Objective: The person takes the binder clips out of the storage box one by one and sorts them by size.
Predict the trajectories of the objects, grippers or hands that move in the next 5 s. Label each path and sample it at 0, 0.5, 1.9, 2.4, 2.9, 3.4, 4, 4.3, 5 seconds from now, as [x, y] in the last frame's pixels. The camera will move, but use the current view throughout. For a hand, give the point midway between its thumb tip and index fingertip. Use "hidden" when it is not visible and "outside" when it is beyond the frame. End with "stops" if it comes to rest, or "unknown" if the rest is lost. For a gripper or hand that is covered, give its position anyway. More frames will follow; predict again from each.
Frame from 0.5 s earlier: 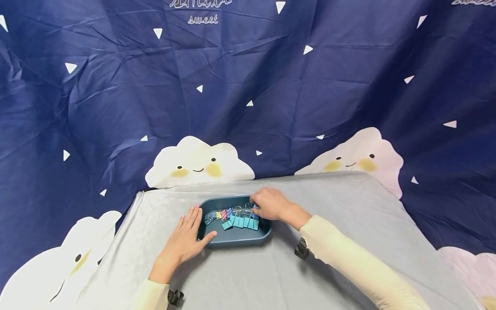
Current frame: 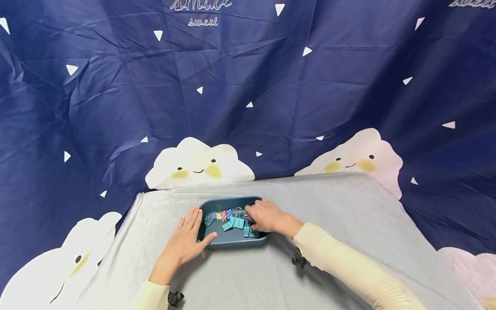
large light turquoise binder clip: [250, 230] [250, 229] [250, 213] [249, 210] [249, 205] [255, 203] [268, 196] [274, 197] [283, 197]
right hand: [258, 225] [255, 222] [251, 204] [254, 206] [256, 201] [264, 198] [278, 192] [283, 193] [293, 193]

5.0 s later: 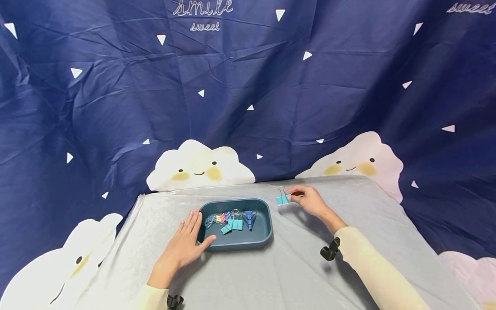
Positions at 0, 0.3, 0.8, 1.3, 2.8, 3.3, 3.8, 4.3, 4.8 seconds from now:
right hand: [293, 196] [296, 197] [298, 199] [299, 200] [295, 192] [278, 193] [262, 199] [251, 210] [251, 218]

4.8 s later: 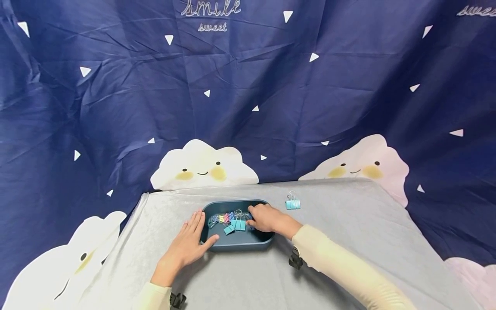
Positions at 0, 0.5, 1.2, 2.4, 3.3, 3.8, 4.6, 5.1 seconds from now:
large blue binder clip: [251, 224] [253, 222] [254, 214] [275, 196] [299, 194] [309, 196] [315, 199] [316, 202]
right hand: [254, 219] [257, 218] [261, 210] [284, 192] [309, 191] [320, 193] [326, 195] [327, 199]

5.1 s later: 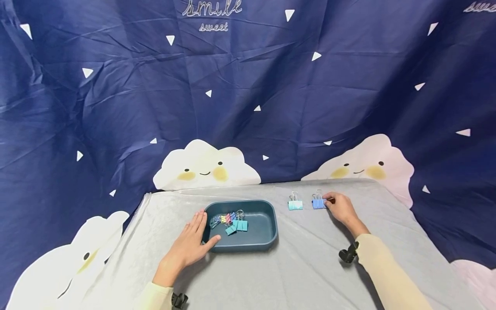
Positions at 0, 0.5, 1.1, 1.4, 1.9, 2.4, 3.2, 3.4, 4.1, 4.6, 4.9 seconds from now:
right hand: [329, 200] [330, 199] [331, 198] [332, 196] [319, 191] [296, 190] [259, 203] [251, 210] [249, 225] stops

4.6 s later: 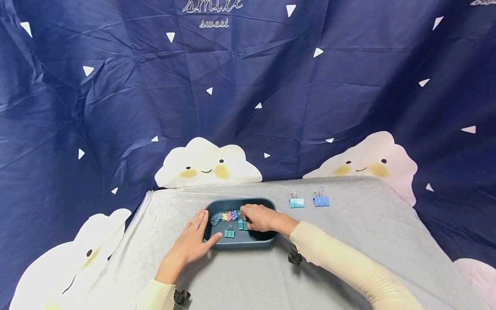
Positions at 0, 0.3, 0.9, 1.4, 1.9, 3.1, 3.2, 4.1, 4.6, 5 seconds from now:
large teal binder clip: [244, 225] [244, 224] [245, 224] [249, 218] [257, 203] [307, 188] [311, 188] [343, 193] [347, 196] [346, 197]
right hand: [251, 223] [252, 223] [251, 219] [256, 214] [266, 198] [318, 184] [322, 184] [354, 189] [358, 194] [357, 195]

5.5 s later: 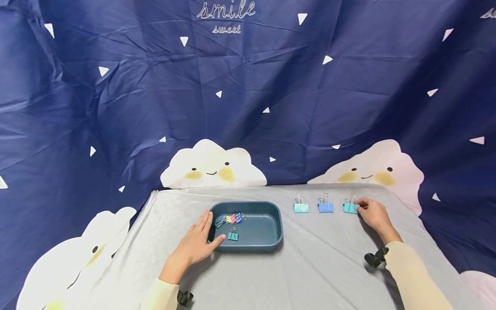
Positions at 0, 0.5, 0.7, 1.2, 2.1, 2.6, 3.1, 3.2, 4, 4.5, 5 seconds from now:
right hand: [363, 205] [365, 206] [365, 206] [366, 203] [320, 194] [282, 196] [251, 207] [246, 210] [237, 230] [243, 234] [244, 231]

